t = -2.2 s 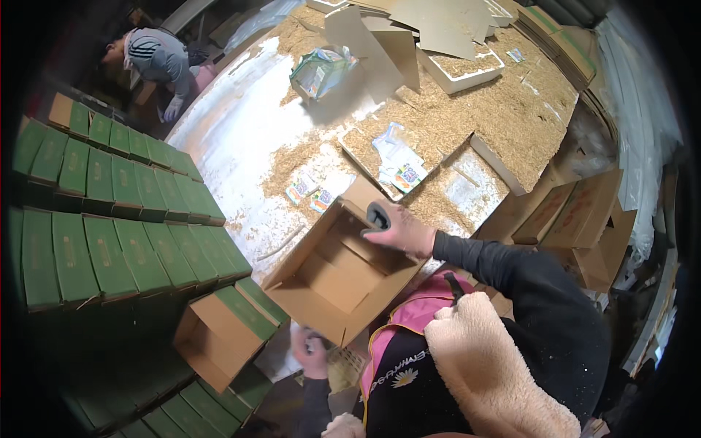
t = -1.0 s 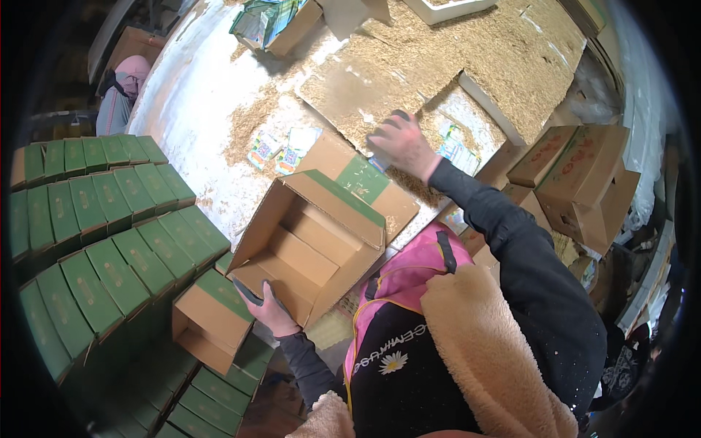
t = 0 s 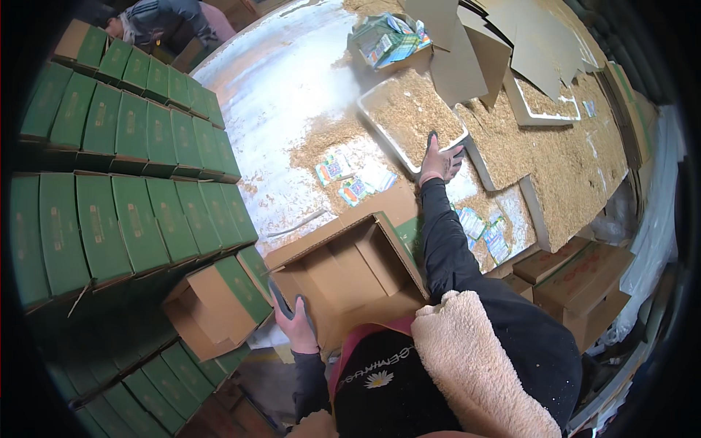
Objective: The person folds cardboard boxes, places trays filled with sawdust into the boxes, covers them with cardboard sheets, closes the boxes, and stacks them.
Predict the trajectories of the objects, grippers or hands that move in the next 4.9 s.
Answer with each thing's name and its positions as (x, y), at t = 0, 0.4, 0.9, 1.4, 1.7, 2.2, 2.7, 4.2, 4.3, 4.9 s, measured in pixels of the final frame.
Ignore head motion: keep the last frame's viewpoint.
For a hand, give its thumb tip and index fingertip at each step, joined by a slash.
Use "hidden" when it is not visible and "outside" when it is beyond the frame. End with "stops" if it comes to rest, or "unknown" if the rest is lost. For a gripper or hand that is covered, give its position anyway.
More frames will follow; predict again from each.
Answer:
green and brown cardboard box: (345, 279) (351, 276) (377, 285) (399, 237) (396, 245) (399, 245) (399, 245) (190, 305) (193, 305) (194, 300)
green and brown cardboard box: (394, 214) (394, 214) (394, 214) (394, 214) (394, 214) (394, 214) (394, 214) (394, 214) (394, 214) (358, 257)
white foam tray of sawdust: (412, 116) (414, 115) (339, 258) (396, 233) (389, 245) (401, 243) (401, 243) hidden hidden hidden
brown cardboard sheet: (458, 68) (458, 68) (458, 68) (458, 68) (458, 68) (452, 67) (447, 87) hidden (188, 311) hidden
small printed card: (331, 170) (331, 170) hidden hidden hidden (337, 170) (388, 212) hidden hidden hidden
left hand: (300, 296)/(274, 279) (304, 288)/(280, 268) (317, 228)/(317, 210) (335, 238)/(318, 210) (341, 239)/(324, 217) (328, 176)/(318, 156) (373, 246)/(373, 224) (232, 328)/(220, 323) (231, 342)/(224, 336) (298, 303)/(283, 299)
right hand: (433, 132)/(464, 143) (445, 130)/(447, 133) (424, 264)/(413, 234) (448, 216)/(454, 190) (409, 250)/(402, 239) (474, 86)/(487, 84) (495, 175)/(488, 163) (213, 282)/(208, 274) (214, 280)/(206, 271) (350, 221)/(351, 186)

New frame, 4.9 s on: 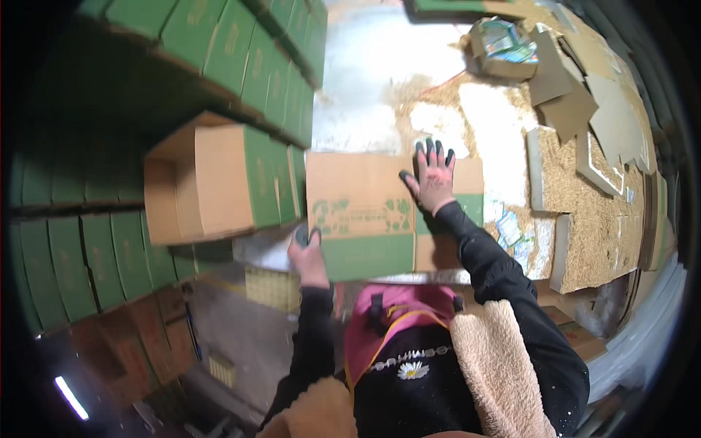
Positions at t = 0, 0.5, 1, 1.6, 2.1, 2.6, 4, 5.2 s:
green and brown cardboard box: (392, 214) (421, 226) (424, 195) (419, 193) (413, 217) (387, 211) (449, 211) (398, 217)
white foam tray of sawdust: (589, 250) (589, 250) (589, 250) (589, 250) (589, 250) (570, 250) (460, 216) (459, 169)
left hand: (316, 233)/(301, 224) (349, 243)/(366, 223) (413, 196)/(446, 178) (349, 164)/(319, 119) (335, 185)/(332, 169) (334, 184)/(330, 167) (398, 180)/(386, 156) (336, 195)/(325, 177)
right hand: (406, 173)/(421, 141) (454, 225)/(448, 204) (452, 231)/(446, 227) (458, 195)/(489, 160) (476, 212)/(486, 195) (576, 284)/(581, 288) (496, 215)/(503, 209) (415, 132)/(405, 114)

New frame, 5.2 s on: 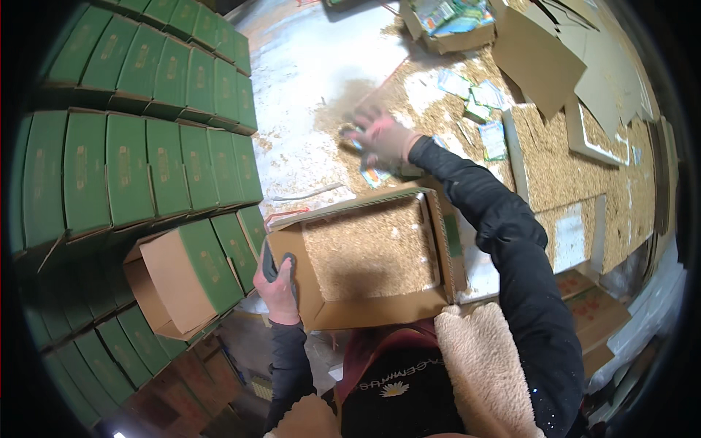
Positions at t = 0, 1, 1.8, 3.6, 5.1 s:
green and brown cardboard box: (359, 261) (395, 259) (402, 256) (143, 274) (137, 284)
green and brown cardboard box: (451, 235) (451, 235) (451, 235) (451, 235) (477, 260)
brown cardboard sheet: (537, 62) (537, 62) (527, 59) (143, 286) hidden
small printed card: (356, 134) (380, 98) (404, 205) hidden hidden
left hand: (286, 257)/(273, 237) (329, 242)/(313, 218) (321, 242)/(311, 224) (187, 313)/(181, 306) (399, 280)/(407, 248)
right hand: (371, 147)/(354, 128) (392, 110)/(388, 82) (549, 54)/(558, 43) (170, 269)/(175, 240) (518, 276)/(514, 269)

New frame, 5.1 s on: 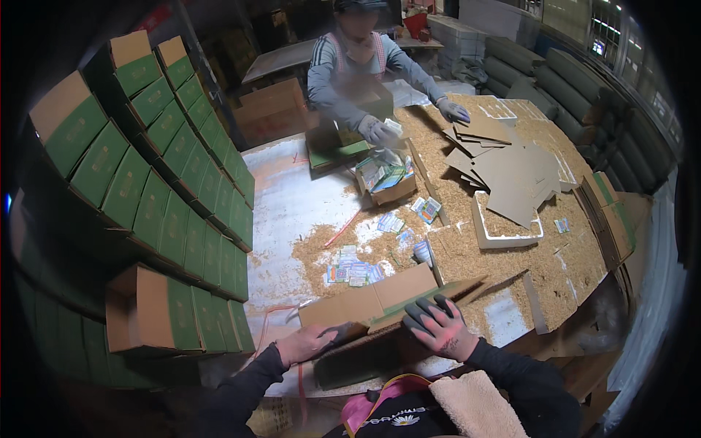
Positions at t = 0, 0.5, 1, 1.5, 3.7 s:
green and brown cardboard box: (389, 323) (378, 320) (378, 310) (378, 322) (413, 311)
white foam tray of sawdust: (471, 257) (471, 257) (471, 257) (471, 257) (413, 315)
left hand: (334, 333)/(342, 318) (384, 316)/(408, 301) (320, 254)/(310, 230) (311, 360)/(315, 348) (373, 282)/(366, 266)
right hand: (419, 328)/(411, 320) (406, 342)/(394, 339) (415, 315)/(444, 275) (416, 313)/(423, 308) (448, 313)/(451, 307)

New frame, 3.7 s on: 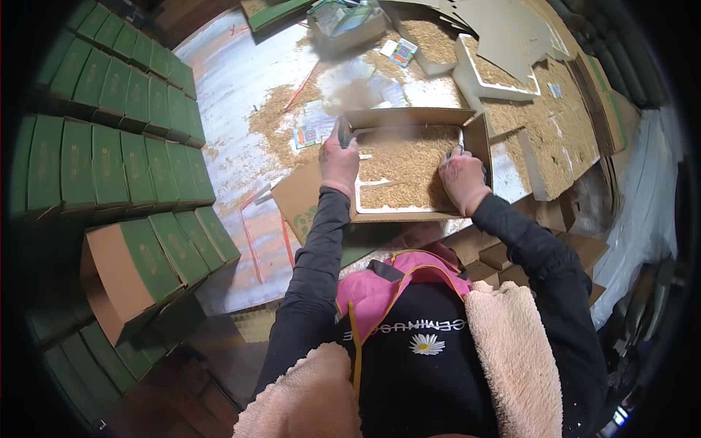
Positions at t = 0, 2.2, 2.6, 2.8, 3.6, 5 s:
green and brown cardboard box: (411, 164) (401, 156) (136, 280) (78, 305) (83, 297) (83, 297)
green and brown cardboard box: (307, 208) (307, 208) (307, 208) (307, 208) (414, 171) (427, 130)
left hand: (356, 133)/(343, 115) (374, 175)/(350, 160) (102, 326)/(88, 337) (129, 332)/(122, 325) (349, 189)/(334, 188) (416, 140)/(433, 115)
right hand: (450, 166)/(452, 159) (456, 161)/(450, 150) (227, 248)/(194, 219) (86, 277)/(102, 240) (425, 159)/(439, 131) (469, 152)/(453, 139)

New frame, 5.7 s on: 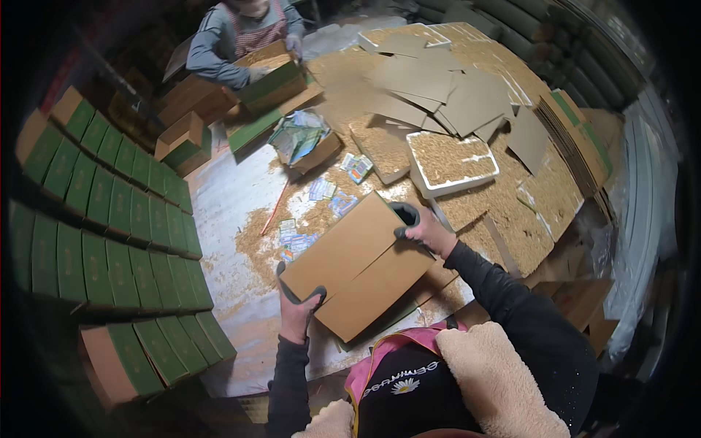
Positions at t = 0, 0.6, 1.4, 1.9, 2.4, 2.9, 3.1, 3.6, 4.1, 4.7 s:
green and brown cardboard box: (356, 266) (355, 276) (372, 291) (402, 255) (366, 264) (369, 261) (366, 264) (361, 252) stops
white foam tray of sawdust: (451, 162) (450, 170) (359, 217) (402, 258) (355, 231) stops
brown cardboard sheet: (414, 79) (414, 79) (414, 79) (414, 79) (414, 79) (414, 79) (414, 79) (414, 79) (365, 97) (362, 253)
small printed card: hidden hidden hidden hidden hidden hidden hidden (375, 212) (358, 247) hidden
left hand: (324, 298)/(292, 272) (308, 280)/(301, 270) (328, 254)/(317, 240) (341, 237)/(336, 224) (306, 260)/(296, 249) (311, 254)/(298, 243) (307, 261)/(296, 251) (374, 225)/(358, 201) (320, 270)/(283, 253) (346, 270)/(352, 261)
right hand: (400, 235)/(395, 212) (486, 153)/(502, 146) (435, 221)/(423, 201) (453, 244)/(458, 223) (395, 154)/(402, 131) (399, 215)/(388, 189) (428, 188)/(422, 169) (388, 193)/(379, 173) (427, 107)/(422, 98) (410, 241)/(420, 229)

